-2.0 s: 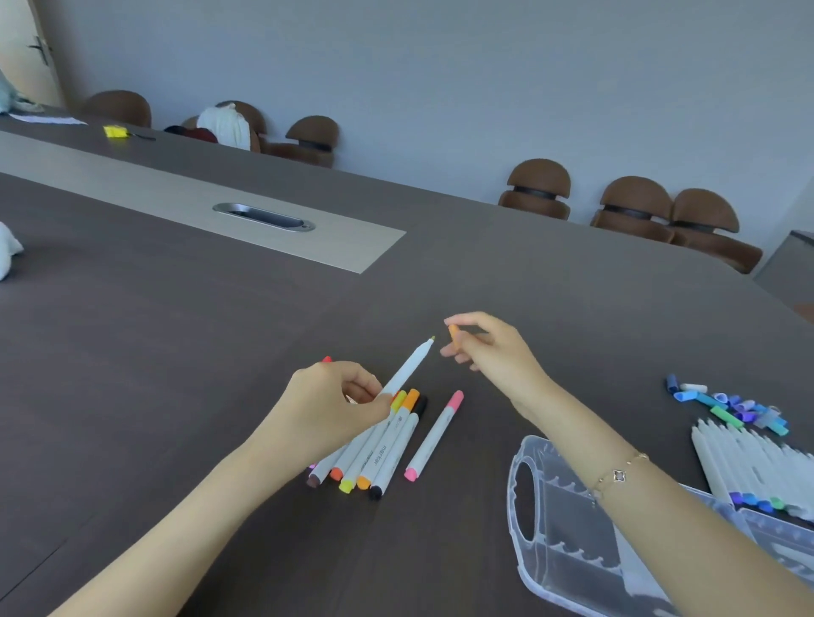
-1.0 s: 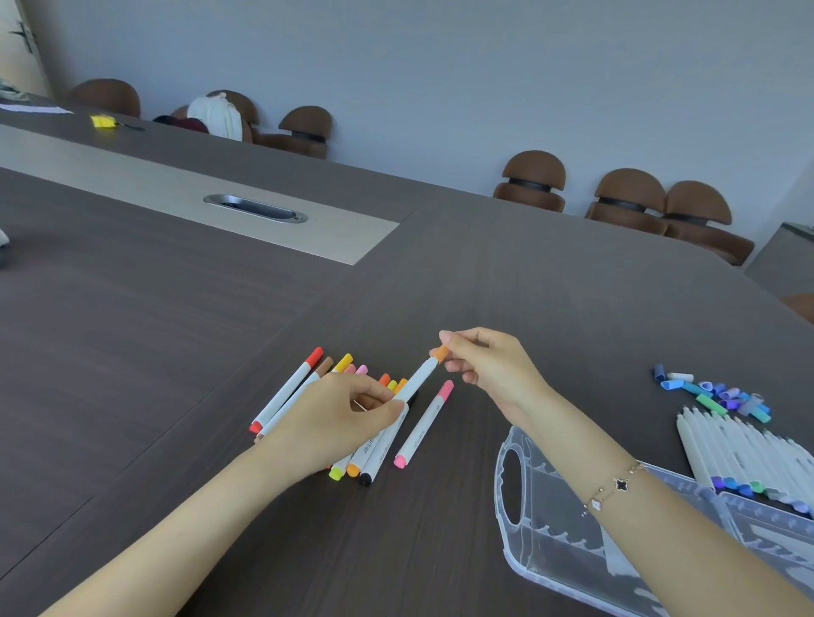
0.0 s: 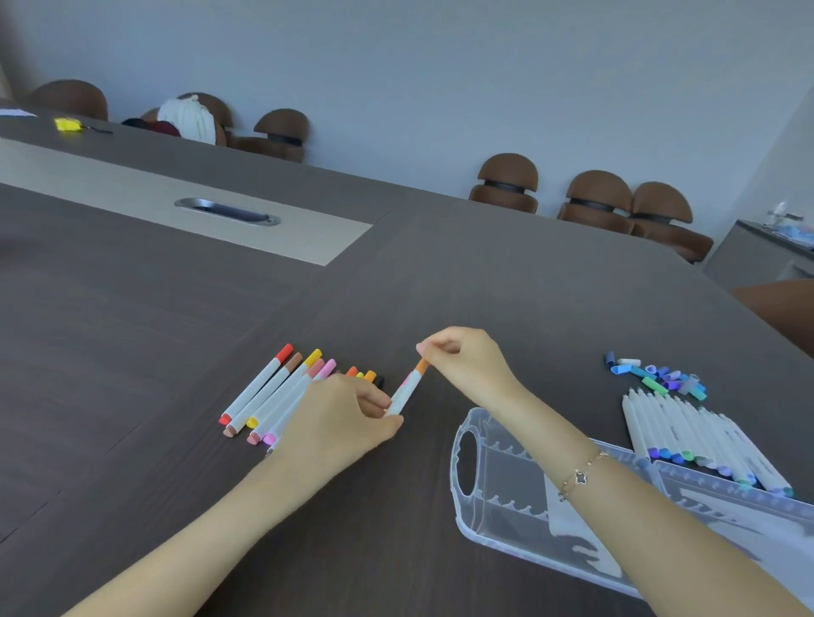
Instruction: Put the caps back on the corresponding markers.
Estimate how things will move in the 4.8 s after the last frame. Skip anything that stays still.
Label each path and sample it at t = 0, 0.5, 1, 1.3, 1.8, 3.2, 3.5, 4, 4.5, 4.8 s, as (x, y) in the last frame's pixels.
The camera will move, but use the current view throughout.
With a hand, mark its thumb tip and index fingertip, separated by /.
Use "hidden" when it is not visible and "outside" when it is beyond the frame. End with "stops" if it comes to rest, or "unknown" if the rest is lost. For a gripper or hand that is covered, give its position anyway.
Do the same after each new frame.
orange cap: (422, 365) (422, 389) stops
navy marker: (633, 429) (633, 429) (633, 429) (633, 429) (632, 431) (618, 392) (616, 389) (644, 397) (651, 399) (652, 402)
navy cap: (610, 359) (610, 359) (610, 359) (610, 359) (610, 359) (610, 359) (607, 360) (671, 348) (674, 356) (670, 364)
left hand: (397, 412)/(394, 408) (445, 414)/(430, 411) (630, 396)/(621, 412) (643, 408)/(621, 416) (650, 428)/(627, 423) (620, 379)/(612, 396) (618, 376)/(611, 391) (651, 392)/(652, 398) (663, 398)/(654, 400) (666, 399)/(656, 402)
right hand: (422, 340)/(419, 346) (597, 385)/(579, 390) outside/(782, 415) (779, 373)/(752, 375) (710, 356)/(694, 356) (634, 355)/(606, 340) (617, 359)/(601, 357) (676, 341)/(669, 346) (680, 342)/(657, 349) (672, 349)/(652, 350)

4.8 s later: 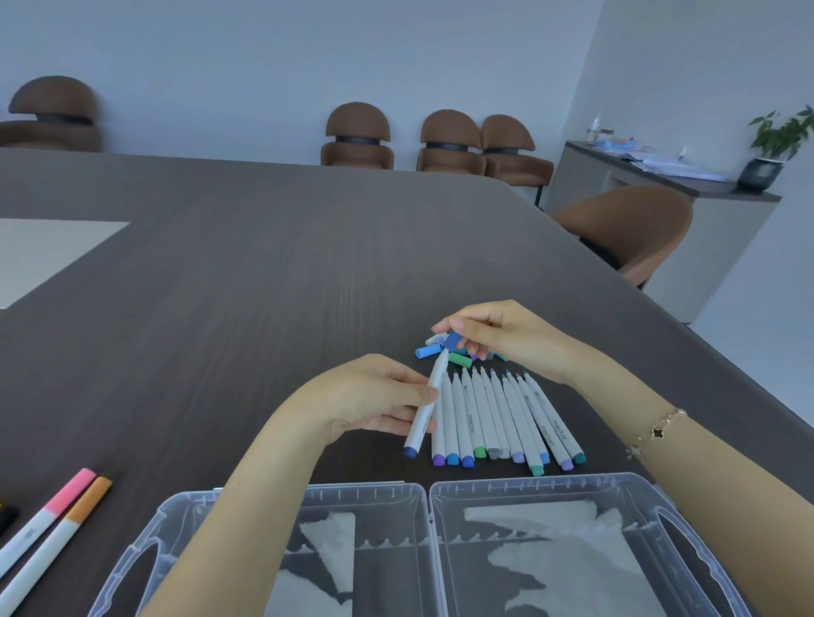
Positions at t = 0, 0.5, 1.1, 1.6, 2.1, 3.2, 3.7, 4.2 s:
navy marker: (426, 405) (420, 395) (413, 394) (403, 419) (395, 445) stops
navy cap: (453, 341) (435, 348) (416, 344) (405, 370) hidden hidden hidden hidden
purple marker: (438, 426) (438, 426) (438, 426) (438, 426) (432, 419) (410, 384) (427, 384) (436, 386)
purple cap: (475, 353) (475, 353) (475, 353) (475, 353) (473, 351) (444, 319) (446, 332) (452, 334)
left hand: (440, 396)/(440, 395) (430, 387)/(433, 388) (430, 386)/(421, 385) (423, 386)/(407, 383) (438, 405)/(418, 409) (415, 374)/(415, 394) (432, 370)/(434, 384) (440, 376)/(435, 388)
right hand: (452, 322)/(434, 328) (431, 330)/(431, 343) (448, 288)/(429, 286) (483, 337)/(472, 336) (471, 349)/(460, 341) (452, 304)/(441, 311) (446, 314)/(431, 324) (454, 312)/(437, 319)

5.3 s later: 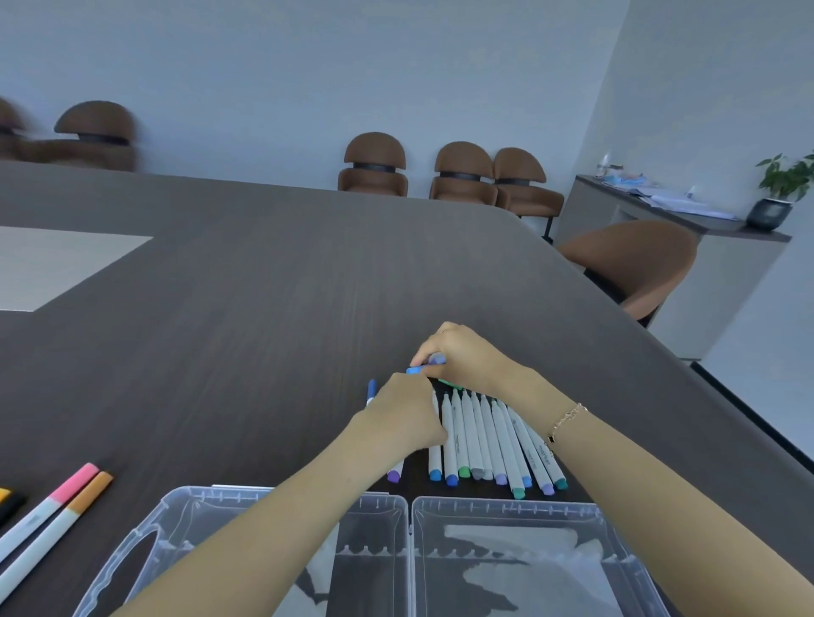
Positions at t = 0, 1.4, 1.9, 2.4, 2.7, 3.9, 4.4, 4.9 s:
sky blue marker: (435, 439) (433, 396) (441, 396) (427, 415) (415, 430) (417, 448) stops
sky blue cap: (415, 370) (460, 344) (453, 350) (430, 368) (417, 389) hidden hidden hidden
royal blue marker: (449, 439) (449, 439) (449, 439) (449, 439) (449, 439) (446, 426) (442, 403) (436, 395)
royal blue cap: (459, 359) (459, 359) (459, 359) (459, 359) (459, 359) (459, 359) (459, 359) (482, 348)
left hand: (437, 421)/(428, 407) (432, 393)/(440, 410) (450, 394)/(455, 414) (444, 419)/(429, 441) (436, 429)/(401, 432) (451, 411)/(429, 423) (447, 392)/(436, 412) (441, 384)/(435, 400)
right hand: (419, 370)/(415, 376) (464, 330)/(452, 332) (449, 334)/(434, 342) (453, 324)/(436, 328) (478, 337)/(463, 345) (484, 347)/(476, 344) (457, 360)/(449, 359) (481, 339)/(475, 342)

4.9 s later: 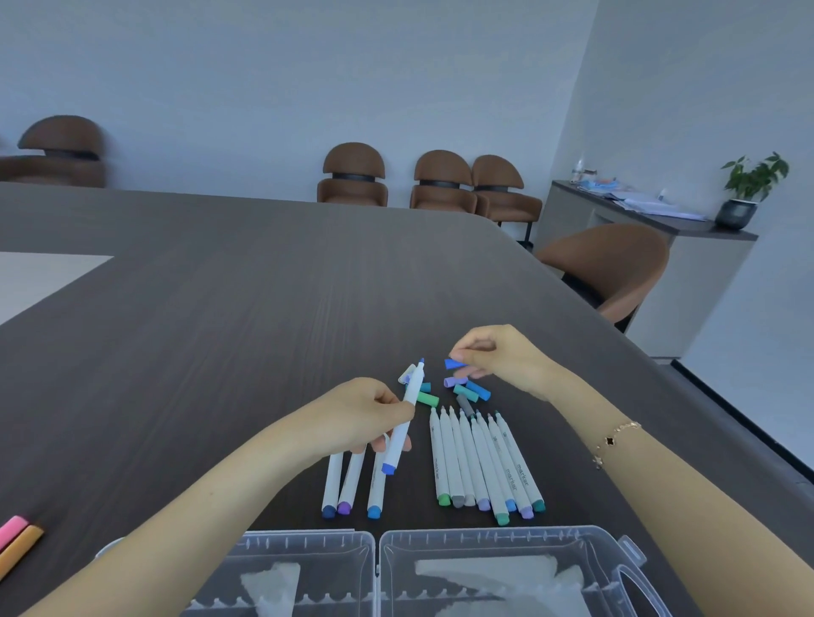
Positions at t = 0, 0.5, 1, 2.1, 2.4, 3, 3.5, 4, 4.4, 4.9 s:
royal blue marker: (404, 419) (417, 415) (422, 417) (396, 483) stops
light green marker: (439, 457) (439, 457) (439, 457) (439, 457) (438, 455) (446, 434) (448, 426) (453, 418) (472, 413) (425, 458)
light green cap: (427, 398) (427, 398) (427, 398) (434, 394) (435, 393) (473, 363) (468, 359) (458, 374) (452, 361) (428, 410)
left hand: (412, 404)/(406, 422) (427, 397)/(432, 405) (432, 394)/(437, 409) (423, 428)/(406, 453) (439, 439)/(422, 456) (454, 423)/(436, 442) (454, 413)/(450, 426) (462, 404)/(463, 418) (478, 402)/(476, 415) (443, 439)/(415, 451)
right hand: (454, 353)/(449, 356) (458, 351)/(446, 349) (437, 352)/(427, 358) (413, 395)/(416, 393) (420, 384)/(416, 384) (470, 344)/(465, 343) (474, 344)/(463, 340) (453, 358)/(444, 361) (453, 345)/(433, 347) (475, 384)/(466, 385)

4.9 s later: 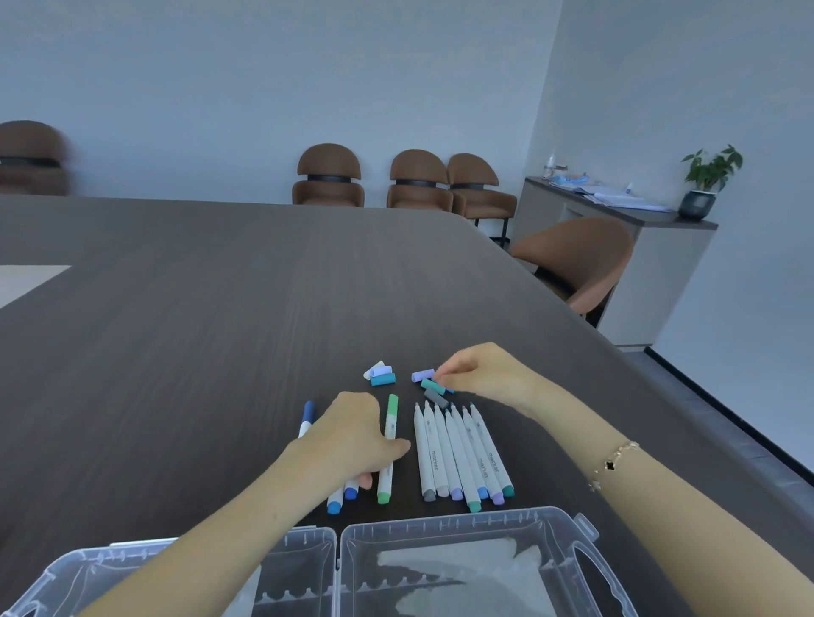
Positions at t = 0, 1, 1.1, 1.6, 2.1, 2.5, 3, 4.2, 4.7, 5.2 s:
light green marker: (388, 452) (381, 478) stops
gray marker: (424, 452) (420, 437) (416, 439) (406, 428) (400, 432) (401, 419) (412, 431) (401, 483) stops
gray cap: (436, 398) (441, 367) (442, 361) (431, 369) (427, 374) (423, 371) (421, 385) hidden hidden hidden
pale gray marker: (435, 450) (435, 450) (435, 450) (435, 450) (435, 450) (435, 450) (435, 450) (424, 434) (426, 427) (431, 419)
pale gray cap: (373, 369) (373, 369) (373, 369) (373, 369) (373, 369) (373, 369) (373, 369) (381, 353) (465, 347) (451, 364)
left hand: (408, 432)/(380, 446) (426, 418)/(403, 435) (421, 415)/(404, 439) (416, 411)/(407, 429) (413, 417)/(404, 433) (418, 401)/(424, 410) (426, 412)/(411, 431) (434, 430)/(408, 436) (436, 422)/(425, 435) (442, 415)/(436, 434)
right hand: (440, 377)/(432, 378) (443, 360)/(438, 361) (448, 353)/(437, 353) (432, 358)/(425, 363) (427, 358)/(418, 365) (418, 358)/(411, 363) (444, 338)/(432, 346) (386, 349)/(379, 348) (462, 341)/(452, 331) (452, 355)/(437, 350)

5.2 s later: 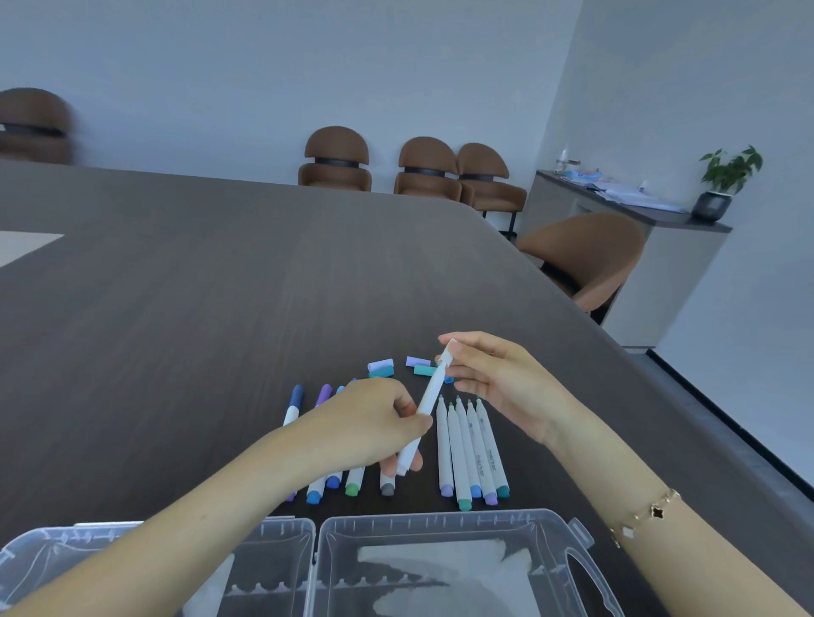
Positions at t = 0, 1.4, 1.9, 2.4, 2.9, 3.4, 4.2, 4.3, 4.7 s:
pale gray marker: (424, 411) (395, 468) stops
pale gray cap: (448, 354) (406, 383) stops
lavender marker: (444, 447) (444, 446) (434, 446) (422, 430) (420, 424) (424, 420) (427, 419) (429, 416) (416, 428)
lavender cap: (380, 365) (380, 365) (380, 365) (399, 343) (454, 344) (449, 358) (444, 375) (446, 372) (434, 385)
left hand: (435, 407)/(427, 427) (452, 427)/(428, 433) (449, 433)/(425, 426) (430, 422)/(405, 433) (428, 412)/(414, 424) (435, 412)/(424, 419) (442, 397)/(442, 421) (446, 393)/(446, 415) (426, 414)/(408, 448)
right hand: (449, 345)/(434, 339) (437, 348)/(425, 346) (397, 358)/(390, 349) (411, 343)/(408, 338) (455, 344)/(435, 344) (451, 349)/(440, 359) (440, 359)/(435, 375) (441, 358)/(437, 377) (456, 346)/(441, 349)

